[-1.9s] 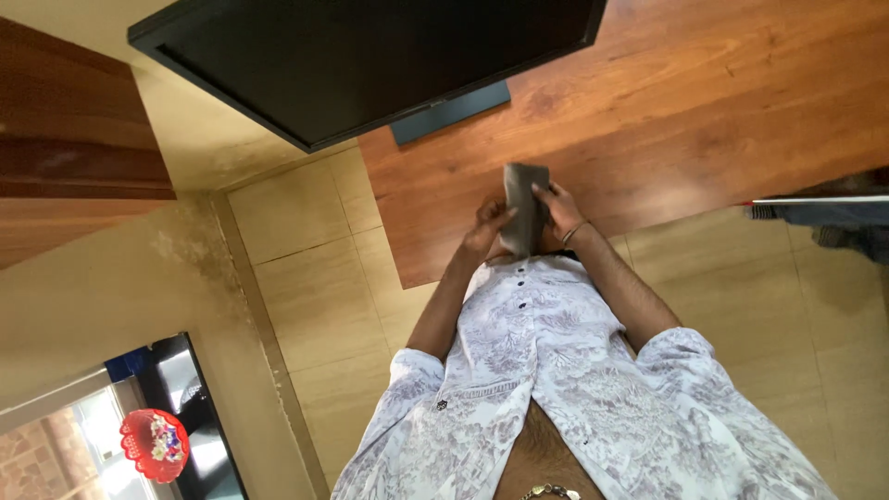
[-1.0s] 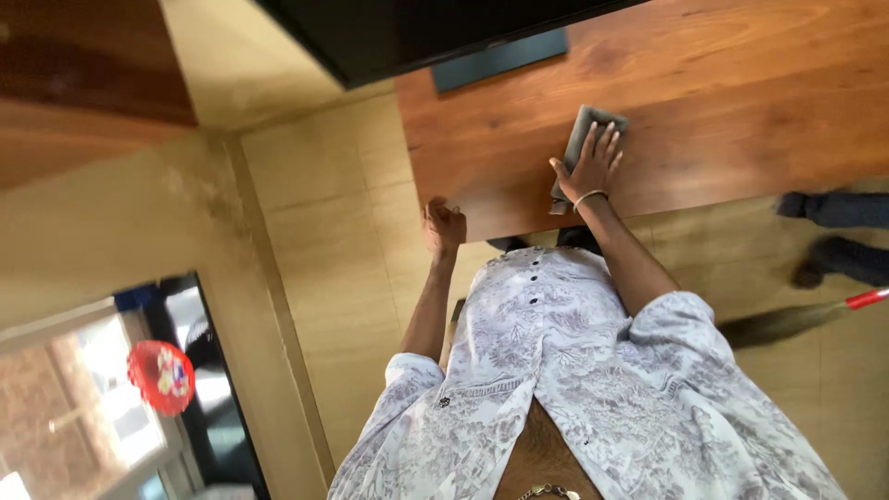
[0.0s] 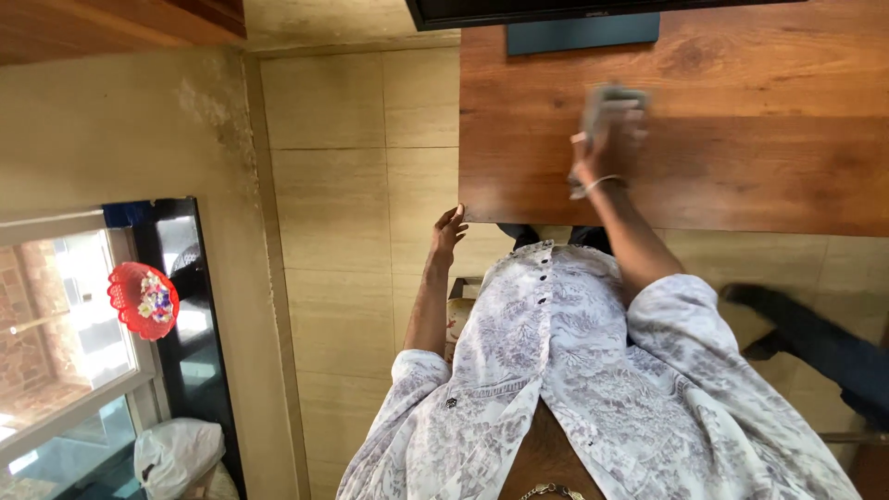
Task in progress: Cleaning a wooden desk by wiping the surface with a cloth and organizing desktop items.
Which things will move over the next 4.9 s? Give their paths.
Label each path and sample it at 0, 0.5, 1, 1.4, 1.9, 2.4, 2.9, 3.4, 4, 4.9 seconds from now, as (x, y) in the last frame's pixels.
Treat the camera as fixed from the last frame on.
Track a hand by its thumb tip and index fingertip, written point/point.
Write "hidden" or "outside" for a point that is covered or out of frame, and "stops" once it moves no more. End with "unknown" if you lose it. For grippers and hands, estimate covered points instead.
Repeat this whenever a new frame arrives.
folded grey cloth: (611, 128) (539, 176) (663, 185) (543, 178) (739, 185) (623, 173) (565, 193) outside outside (602, 12)
left hand: (461, 205)/(462, 206) (448, 200)/(439, 202) (488, 196)/(461, 172) (513, 199)/(483, 170) (505, 200)/(452, 173) (519, 201)/(462, 168) (512, 213)/(458, 176) (561, 165)/(527, 156) (696, 130)/(665, 105) (676, 140)/(659, 112)
right hand: (586, 131)/(621, 99) (531, 202)/(528, 171) (626, 191)/(671, 168) (532, 204)/(545, 168) (710, 193)/(753, 162) (591, 197)/(624, 161) (554, 225)/(560, 189) outside outside (588, 42)/outside

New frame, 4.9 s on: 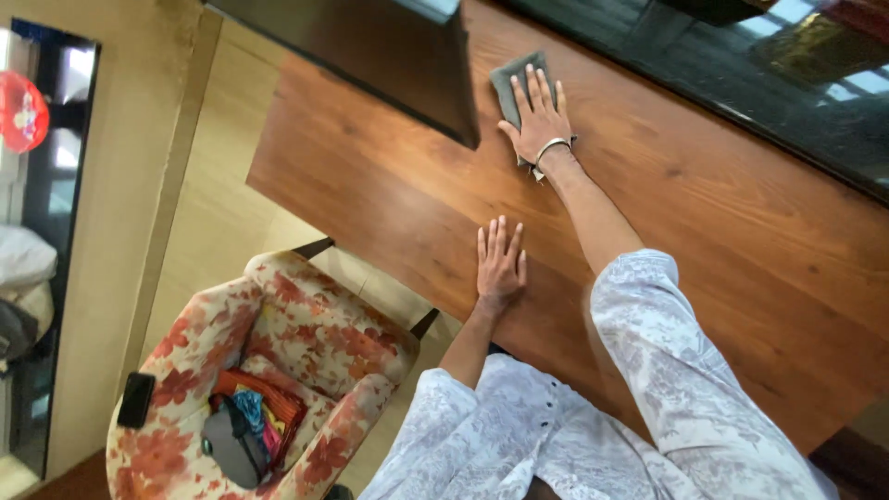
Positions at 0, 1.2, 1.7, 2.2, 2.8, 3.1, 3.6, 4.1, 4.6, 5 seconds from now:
folded grey cloth: (522, 97) (561, 300) (582, 244) (436, 241) (463, 238) (522, 256) (611, 259) (850, 372) outside outside
left hand: (524, 253)/(519, 223) (420, 237)/(405, 212) (395, 235)/(370, 208) (399, 240)/(386, 211) (403, 235)/(386, 209) (464, 240)/(459, 209) (543, 271)/(544, 230) (602, 270)/(589, 209) (753, 261)/(748, 209) (776, 255)/(779, 211)
right hand: (498, 121)/(514, 72) (530, 295)/(572, 288) (554, 238)/(584, 216) (434, 272)/(428, 239) (455, 263)/(469, 234) (503, 279)/(521, 250) (575, 267)/(615, 250) (820, 357)/(879, 362) outside outside

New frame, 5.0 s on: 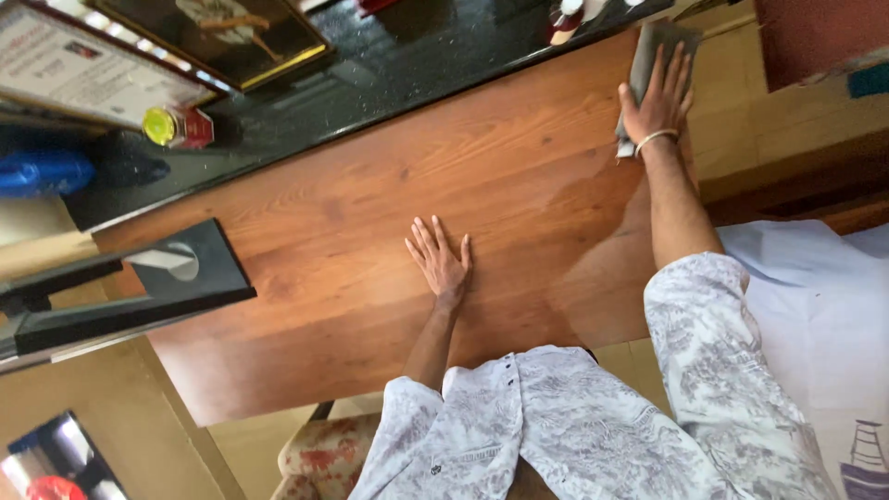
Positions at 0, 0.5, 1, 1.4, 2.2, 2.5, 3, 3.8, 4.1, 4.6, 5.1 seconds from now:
folded grey cloth: (657, 76) (617, 62) (682, 45) (601, 68) (470, 198) (617, 248) (494, 234) (382, 290) (513, 300) (388, 288) (456, 281)
left hand: (466, 236)/(431, 216) (464, 232)/(429, 211) (467, 227)/(431, 207) (466, 231)/(431, 210) (471, 238)/(432, 209) (391, 295)/(360, 279) (258, 378)/(230, 378) (250, 373)/(226, 371) (294, 357)/(264, 349) (391, 338)/(374, 312) (389, 336)/(368, 316)
right hand: (619, 90)/(661, 50) (602, 56)/(627, 26) (685, 39)/(694, 38) (581, 79)/(586, 47) (474, 229)/(458, 203) (591, 254)/(625, 234) (469, 245)/(495, 218) (375, 310)/(376, 285) (487, 298)/(517, 282) (385, 310)/(380, 285) (447, 302)/(449, 276)

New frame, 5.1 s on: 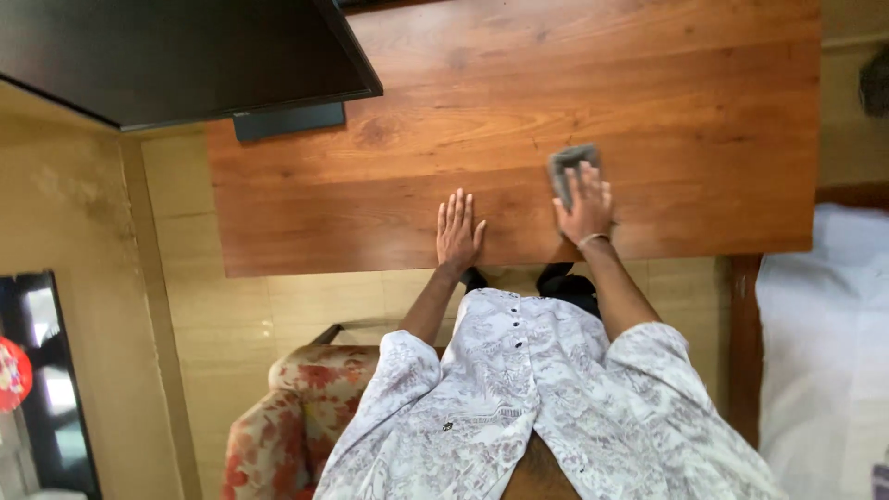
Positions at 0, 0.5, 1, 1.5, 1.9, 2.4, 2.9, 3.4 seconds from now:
folded grey cloth: (575, 174) (681, 166) (578, 198) (554, 213) (551, 208) (551, 205) (553, 219) (517, 216)
left hand: (486, 222)/(469, 194) (487, 232)/(460, 214) (496, 244)/(481, 218) (482, 270)/(471, 238) (481, 257)/(470, 229) (485, 249)/(469, 227) (479, 256)/(474, 242) (441, 230)/(447, 224)
right hand: (555, 201)/(570, 165) (647, 182)/(679, 150) (552, 217)/(575, 184) (537, 243)/(548, 209) (536, 239)/(543, 207) (538, 230)/(545, 199) (541, 244)/(548, 214) (521, 236)/(520, 216)

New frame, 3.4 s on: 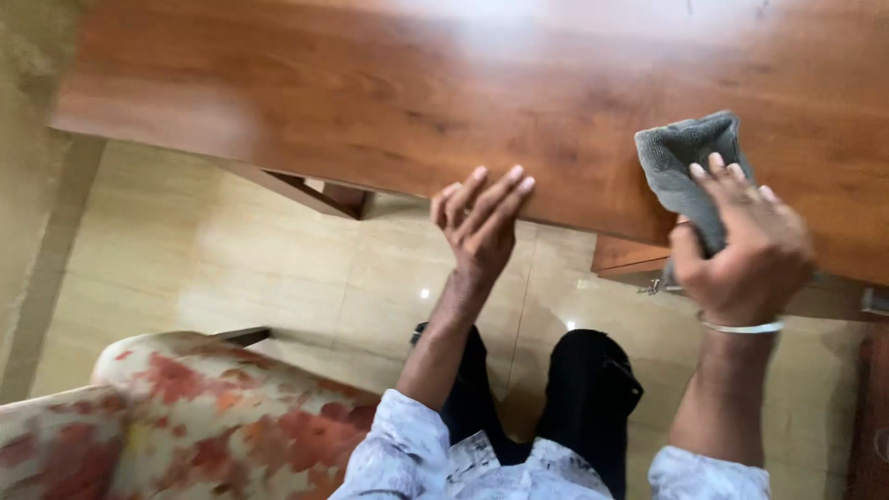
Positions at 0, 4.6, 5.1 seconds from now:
left hand: (512, 193)/(528, 181) (506, 129)/(515, 132) (523, 126)/(532, 126)

